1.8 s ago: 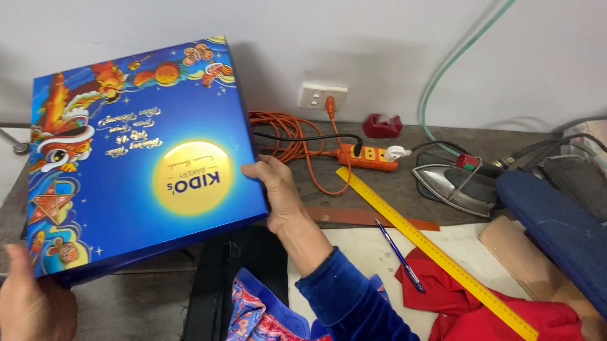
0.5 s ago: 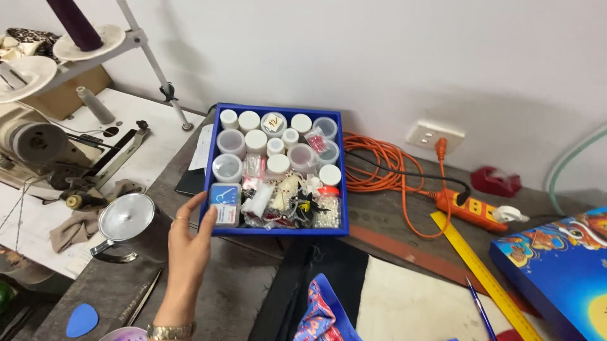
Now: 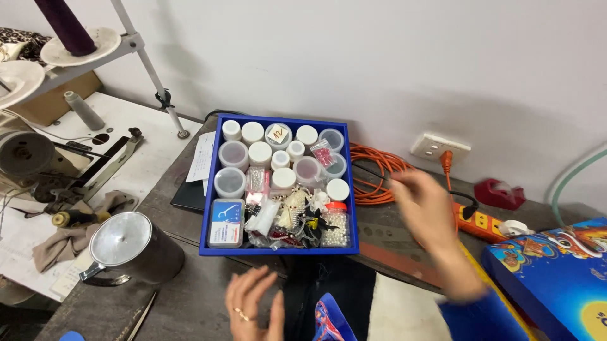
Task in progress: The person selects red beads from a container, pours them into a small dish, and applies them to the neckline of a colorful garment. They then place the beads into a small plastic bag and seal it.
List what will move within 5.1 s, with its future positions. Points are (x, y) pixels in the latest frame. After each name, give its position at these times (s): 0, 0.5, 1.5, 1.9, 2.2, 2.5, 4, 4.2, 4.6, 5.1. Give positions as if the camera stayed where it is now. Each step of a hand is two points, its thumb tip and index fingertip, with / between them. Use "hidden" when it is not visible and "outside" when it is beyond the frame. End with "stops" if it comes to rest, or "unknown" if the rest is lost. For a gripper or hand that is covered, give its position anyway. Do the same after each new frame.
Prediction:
small plastic bag of pink beads: (323, 153) (320, 149) (275, 258) (267, 256) (263, 257) (263, 255) (274, 251) (278, 251) (280, 260) (280, 262)
translucent jar of dark red beads: (232, 155) (232, 155) (232, 155) (232, 155) (232, 155) (232, 155) (262, 140) (361, 191) outside outside
small clear round jar lid: (232, 152) (232, 152) (232, 152) (232, 152) (232, 152) (231, 152) (265, 133) (369, 187) outside outside
left hand: (278, 292)/(272, 275) (281, 279)/(282, 265) (270, 256)/(274, 247) (264, 257)/(266, 246) (256, 258)/(257, 243) (257, 257)/(261, 243) (265, 255)/(264, 243) (270, 253)/(267, 238) (272, 256)/(273, 245) (269, 261)/(278, 247)
right hand: (394, 186)/(393, 181) (325, 150)/(328, 143) (308, 163)/(308, 167) (250, 165)/(238, 142) (239, 164)/(222, 142) (238, 167)/(223, 143) (274, 158)/(260, 123) (370, 207)/(371, 183) outside/(439, 330) outside/(424, 335)

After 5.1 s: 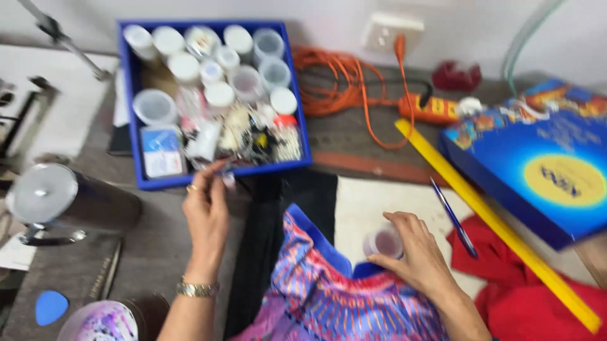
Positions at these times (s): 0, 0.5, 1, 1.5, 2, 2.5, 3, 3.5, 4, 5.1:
blue KIDO's box lid: (541, 166) (541, 166) (541, 166) (541, 166) (541, 166) (541, 166) (570, 157) outside (497, 272) (499, 216)
blue box of beading supplies: (214, 102) (212, 98) (304, 95) (355, 168) (311, 132) (314, 150) stops
translucent jar of dark red beads: (383, 243) (381, 244) (379, 244) (379, 244) (379, 244) (379, 244) (379, 244) (378, 239) (375, 239) (371, 246)
small clear round jar lid: (388, 242) (385, 243) (382, 243) (382, 243) (382, 243) (382, 243) (382, 243) (381, 238) (379, 238) (371, 244)
translucent jar of bright red beads: (247, 83) (247, 83) (343, 82) (378, 145) (340, 122) (342, 131) stops
translucent round jar lid: (247, 81) (247, 81) (343, 79) (379, 142) (341, 119) (342, 129) stops
orange wrapped embroidery hoop: hidden hidden (174, 118) (191, 102) (180, 118) (207, 140) stops
left hand: (216, 180)/(223, 164) (210, 173)/(218, 159) (265, 207)/(284, 206) (227, 151)/(214, 150) (194, 160)/(193, 165) (268, 234)/(271, 235) (378, 261)/(358, 223) (391, 259)/(375, 225) (387, 259)/(372, 225) (366, 267)/(360, 245)
right hand: (369, 260)/(384, 217) (285, 116)/(289, 122) (379, 129)/(367, 133) (424, 185)/(411, 192) (369, 153)/(365, 166) (454, 188)/(464, 173) outside/(594, 181) outside outside (446, 295)/(459, 269)

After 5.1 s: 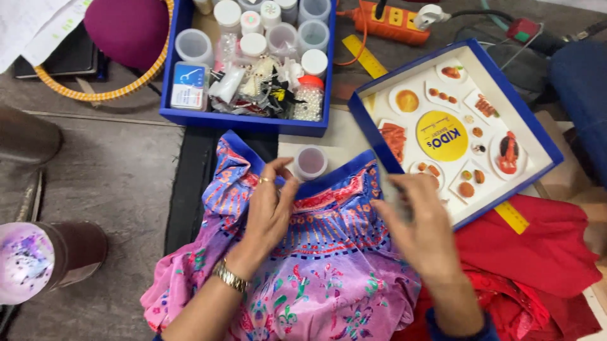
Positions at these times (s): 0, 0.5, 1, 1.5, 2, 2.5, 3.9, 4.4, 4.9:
small plastic bag of pink beads: hidden (294, 219) (266, 228) hidden hidden hidden hidden hidden hidden
translucent jar of dark red beads: (309, 163) (309, 163) (309, 163) (278, 200) (272, 248) (264, 242) (287, 224) (287, 214) (283, 213)
small clear round jar lid: (311, 161) (311, 161) (311, 161) (282, 197) (275, 247) (314, 194) (319, 156) stops
left hand: (295, 180)/(292, 160) (267, 196)/(296, 180) (263, 220)/(277, 217) (298, 223)/(270, 178) (293, 277)/(271, 255) (276, 262)/(275, 225) (289, 244)/(290, 206) (289, 235)/(286, 198) (287, 234)/(283, 196)
right hand: (374, 202)/(389, 177) (305, 225)/(301, 216) (299, 183)/(312, 147) (257, 211)/(274, 176) (266, 277)/(252, 227) (302, 211)/(306, 180) (289, 225)/(285, 219) (308, 195)/(307, 193) (307, 188)/(304, 185)

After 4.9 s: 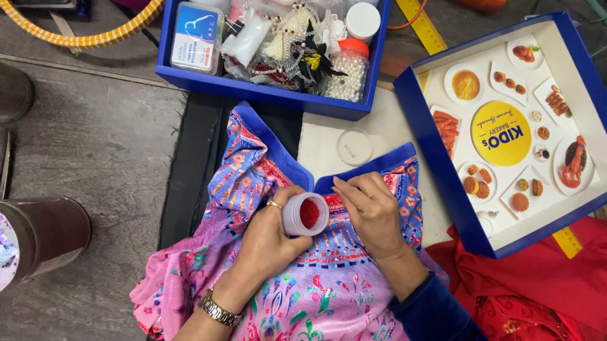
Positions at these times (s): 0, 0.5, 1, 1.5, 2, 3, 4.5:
translucent jar of dark red beads: (305, 214) (305, 215) (303, 217) (299, 226) (305, 229) (298, 225) (298, 225)
left hand: (309, 240)/(307, 193) (307, 239)/(307, 196) (308, 239)/(308, 199) (309, 242)/(312, 207) (317, 245)/(306, 199) (238, 201)/(237, 181) (233, 184)/(242, 173)
right hand: (336, 186)/(333, 181) (339, 188)/(337, 177) (309, 224)/(309, 214) (306, 226)/(303, 233) (343, 227)/(351, 234) outside outside

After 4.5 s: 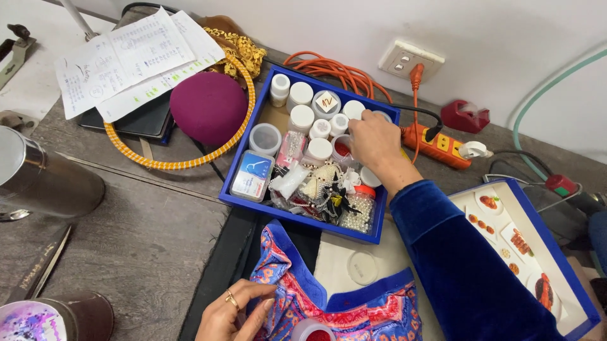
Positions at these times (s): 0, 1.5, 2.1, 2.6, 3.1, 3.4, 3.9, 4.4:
translucent jar of bright red beads: (345, 149) outside outside outside outside outside stops
left hand: (270, 301)/(276, 290) outside outside outside outside outside outside outside
right hand: (350, 142)/(354, 134) outside outside outside outside outside/(379, 336) (357, 306)/(358, 300) (360, 310)/(358, 298)

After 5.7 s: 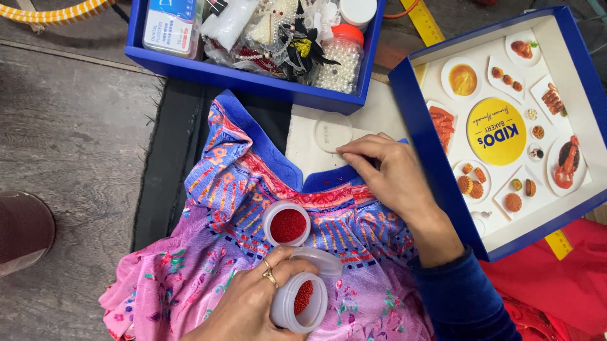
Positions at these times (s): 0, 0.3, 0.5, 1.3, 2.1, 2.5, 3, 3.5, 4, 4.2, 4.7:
translucent jar of bright red beads: (299, 302) (298, 302) (299, 304) (299, 305) (294, 305) (284, 305) (275, 309) (276, 309) (244, 305) (238, 296) (240, 296)
translucent round jar lid: (317, 261) (316, 262) (317, 263) (317, 264) (313, 265) (300, 263) (289, 264) (290, 264) (251, 260) (241, 252) (245, 251)
left hand: (306, 333)/(315, 271) (306, 332)/(315, 271) (308, 333)/(315, 275) (308, 334)/(315, 274) (307, 323)/(312, 274) (299, 330)/(305, 277) (293, 333)/(295, 280) (294, 333)/(297, 282) (271, 324)/(263, 275) (263, 316)/(250, 264) (266, 312)/(253, 262)
right hand: (343, 157)/(338, 151) (347, 156)/(346, 156) (335, 154)/(331, 153) (338, 161)/(340, 166) (346, 176)/(352, 175) (354, 172)/(354, 175) (388, 180)/(383, 177) (333, 187)/(339, 176) (326, 192)/(335, 177) (326, 189)/(333, 179) (325, 186)/(330, 182)

